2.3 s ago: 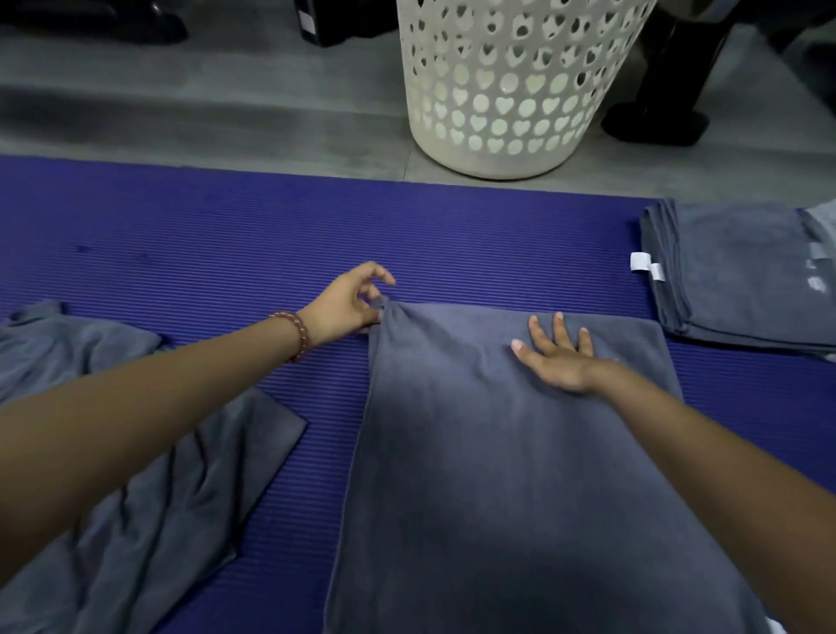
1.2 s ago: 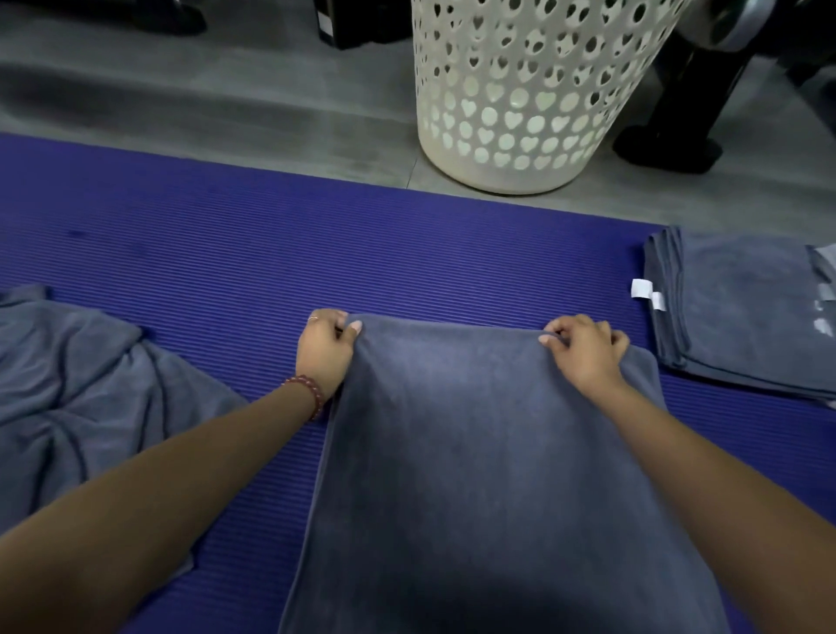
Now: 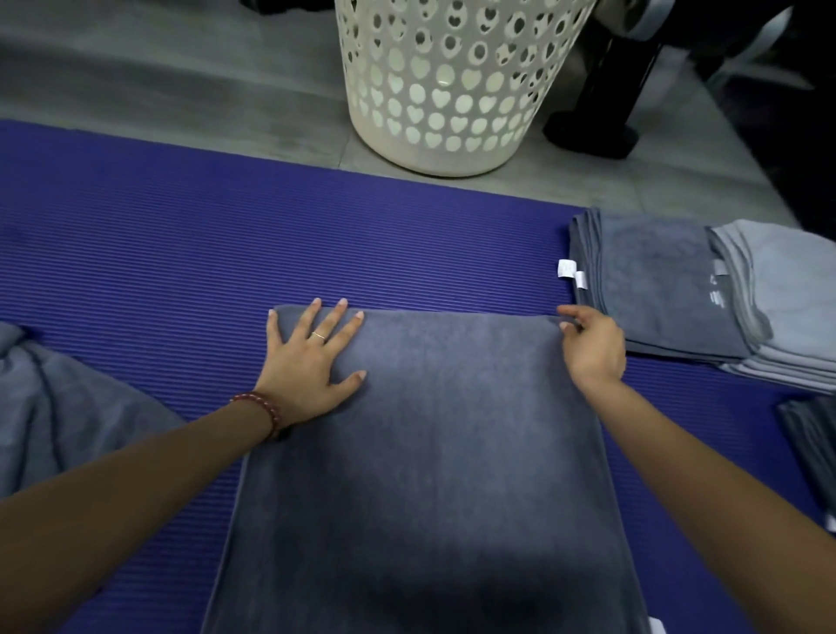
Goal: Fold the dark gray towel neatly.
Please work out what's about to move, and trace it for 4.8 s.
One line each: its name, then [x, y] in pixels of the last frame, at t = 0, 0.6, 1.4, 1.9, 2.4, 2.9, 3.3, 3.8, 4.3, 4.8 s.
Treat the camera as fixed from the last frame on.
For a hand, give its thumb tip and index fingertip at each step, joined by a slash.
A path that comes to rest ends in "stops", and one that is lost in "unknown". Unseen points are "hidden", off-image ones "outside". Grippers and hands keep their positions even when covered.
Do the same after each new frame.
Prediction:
dark gray towel: [431, 471] [424, 467] [434, 540] [431, 554] [431, 582] [425, 580] [425, 599] [441, 494] [432, 448] [435, 449]
left hand: [365, 371]/[357, 312] [362, 367]/[334, 313] [325, 565]/[344, 497] outside/[274, 567] outside outside outside [274, 426]/[264, 425] [295, 421]/[278, 386] [281, 387]/[275, 379]
right hand: [573, 320]/[565, 304] [486, 360]/[493, 314] [554, 632]/[530, 550] outside/[616, 590] outside outside outside [690, 543]/[671, 502] [596, 467]/[624, 424] [623, 450]/[604, 425]

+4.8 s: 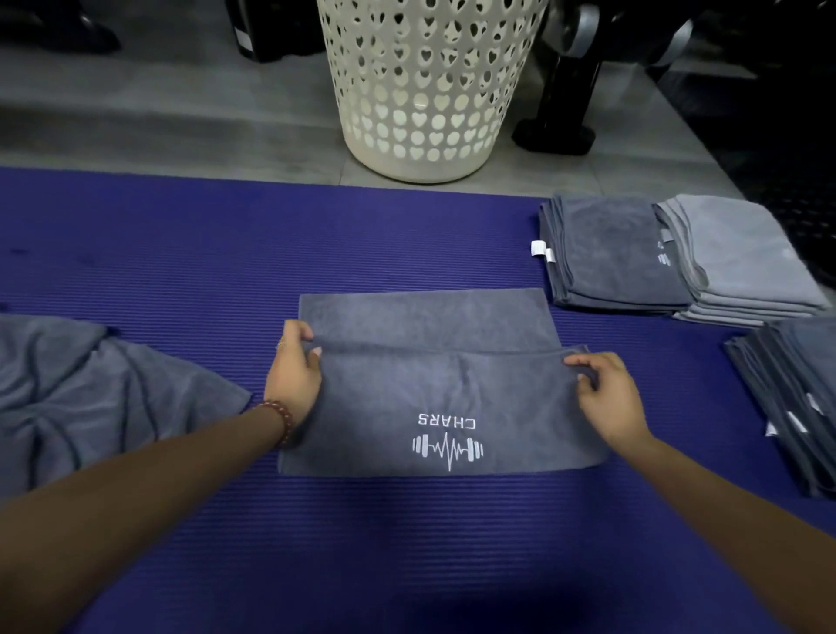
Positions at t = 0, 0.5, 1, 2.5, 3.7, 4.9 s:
dark gray towel: [438, 388] [435, 362] [431, 360] [429, 360] [431, 362] [472, 242]
left hand: [314, 349]/[310, 340] [304, 302]/[300, 301] [301, 294]/[300, 293] [354, 424]/[352, 373] [427, 310]/[420, 296] [477, 152]/[491, 119]
right hand: [587, 377]/[571, 360] [552, 298]/[537, 285] [550, 305]/[536, 290] [538, 396]/[546, 361] [492, 408]/[469, 393] [551, 286]/[580, 226]

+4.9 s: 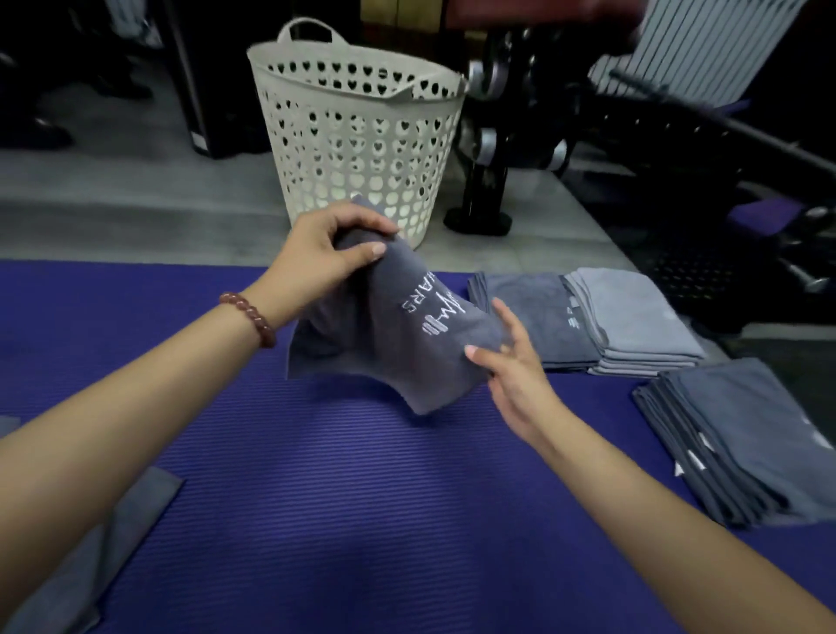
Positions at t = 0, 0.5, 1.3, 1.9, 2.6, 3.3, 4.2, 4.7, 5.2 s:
dark gray towel: [392, 320] [415, 380] [429, 453] [428, 504] [425, 502] [426, 494] [442, 479] [446, 496] [450, 489]
left hand: [385, 251]/[394, 227] [365, 327]/[379, 283] [362, 481]/[339, 460] [360, 494]/[349, 487] [398, 474]/[390, 422] [383, 554]/[402, 448] [342, 433]/[349, 445] [427, 558]/[370, 484] [420, 517]/[391, 463]
right hand: [463, 354]/[483, 302] [511, 351]/[505, 320] [482, 496]/[508, 469] [490, 470]/[488, 478] [448, 465]/[465, 418] [458, 481]/[497, 433] [428, 595]/[401, 545] [466, 508]/[478, 442] [478, 498]/[471, 447]

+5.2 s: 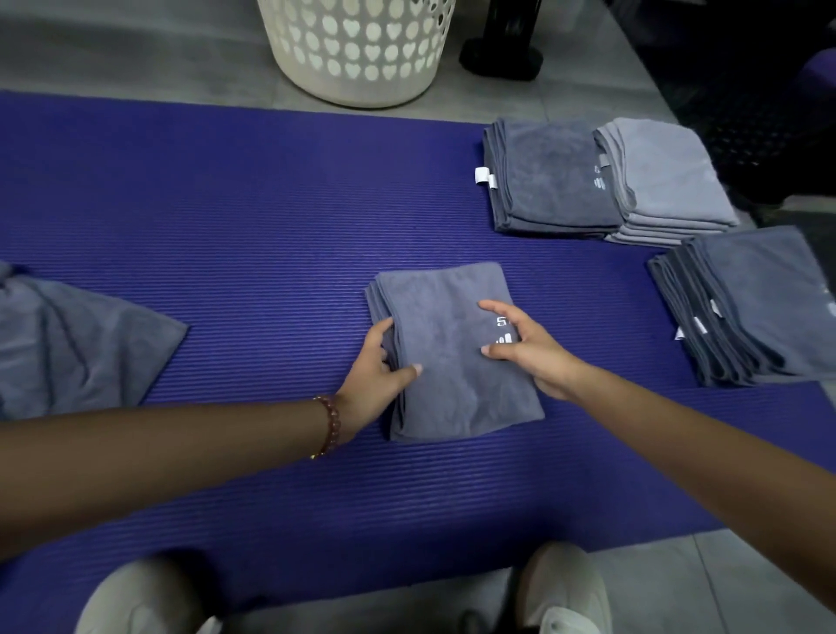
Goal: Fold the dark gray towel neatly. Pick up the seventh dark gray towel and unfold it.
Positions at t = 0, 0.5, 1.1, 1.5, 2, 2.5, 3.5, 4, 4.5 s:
dark gray towel: [451, 350] [538, 202] [547, 167] [547, 174] [548, 161] stops
dark gray towel: [72, 346] [72, 346] [72, 346] [72, 346] [72, 346] outside outside [155, 286] [281, 230]
left hand: [423, 362]/[395, 315] [482, 182]/[491, 138] [529, 183]/[514, 148] [533, 199]/[522, 174] [429, 205]/[444, 205] [66, 371]/[72, 330] outside [252, 309]/[235, 222] [303, 160]/[298, 125]
right hand: [479, 349]/[477, 302] [589, 195]/[599, 123] [593, 199]/[606, 179] [608, 214]/[605, 194] [489, 213]/[489, 190] [199, 339]/[171, 335] [32, 379]/outside [336, 94]/[310, 119] [492, 213]/[479, 205]

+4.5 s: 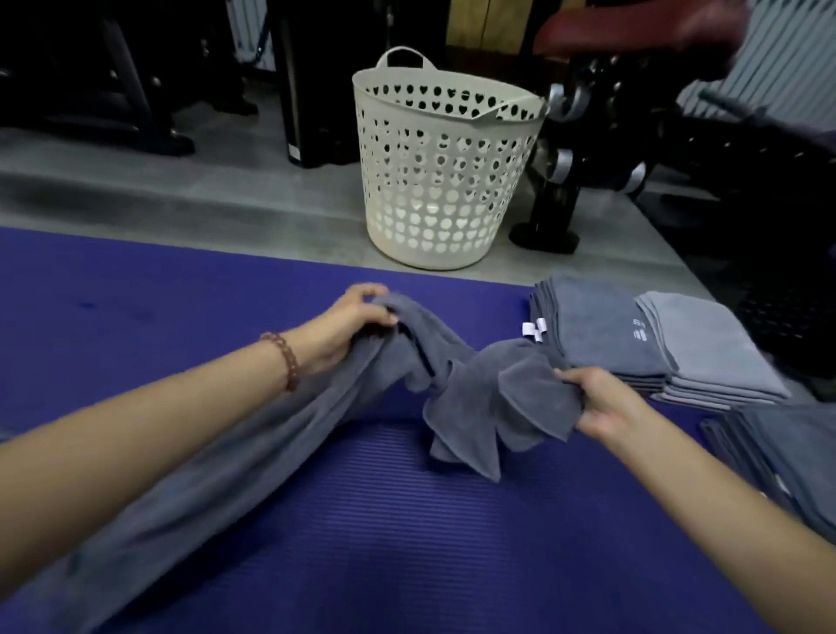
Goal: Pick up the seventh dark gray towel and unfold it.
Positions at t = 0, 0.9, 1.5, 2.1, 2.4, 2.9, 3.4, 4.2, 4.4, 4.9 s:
dark gray towel: [372, 373] [447, 401] [427, 470] [421, 466] [440, 453] [454, 444] [448, 466] [433, 389] [421, 380] [433, 408]
left hand: [400, 327]/[397, 300] [432, 352]/[432, 363] [414, 392]/[387, 364] [356, 444]/[364, 443] [387, 371]/[369, 373] [323, 378]/[347, 351] [376, 422]/[369, 422] [287, 256]/[315, 255] [267, 248]/[301, 244] [284, 276]/[321, 289]
right hand: [542, 373]/[531, 366] [542, 343]/[526, 322] [538, 387]/[547, 370] [558, 442]/[561, 444] [597, 374]/[600, 354] [647, 363]/[653, 346] [640, 383]/[644, 369] [619, 310]/[622, 288] [635, 315]/[645, 288] [617, 323]/[623, 327]

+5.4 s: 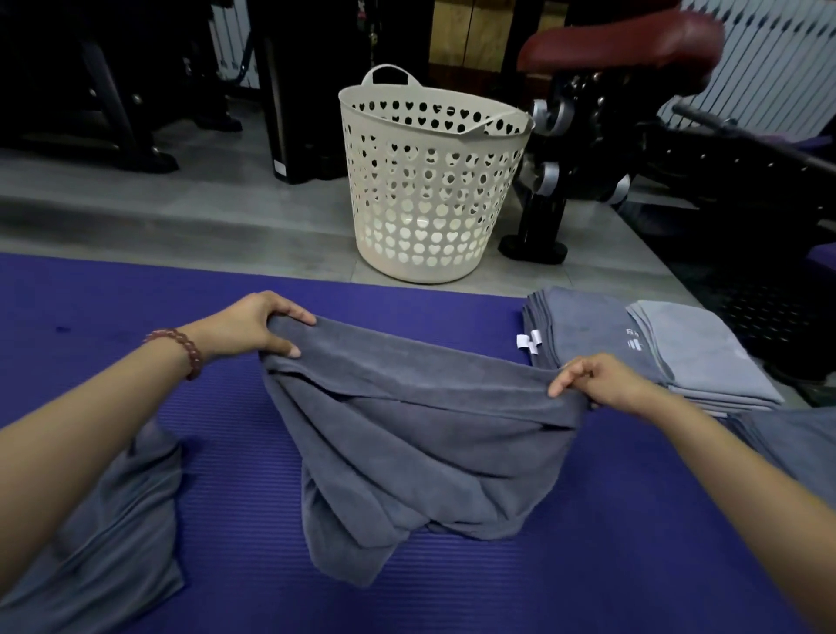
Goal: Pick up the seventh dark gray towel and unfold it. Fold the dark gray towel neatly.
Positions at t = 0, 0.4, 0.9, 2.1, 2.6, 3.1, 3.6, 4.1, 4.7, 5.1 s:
dark gray towel: [418, 438] [416, 385] [412, 411] [409, 418] [380, 412] [388, 419] [394, 414] [399, 449] [409, 440] [421, 430]
left hand: [302, 356]/[316, 324] [338, 303]/[315, 253] [373, 524]/[343, 479] [431, 471]/[417, 429] [263, 422]/[249, 377] [267, 512]/[304, 482] [243, 490]/[274, 460] [277, 491]/[302, 473] [321, 570]/[328, 479] [333, 487]/[330, 493]
right hand: [581, 382]/[555, 398] [491, 296]/[510, 260] [455, 475]/[469, 475] [441, 445]/[415, 389] [451, 506]/[449, 497] [400, 495]/[406, 497] [416, 452]/[405, 448] [431, 491]/[474, 489] [490, 565]/[500, 489] [494, 424]/[474, 420]

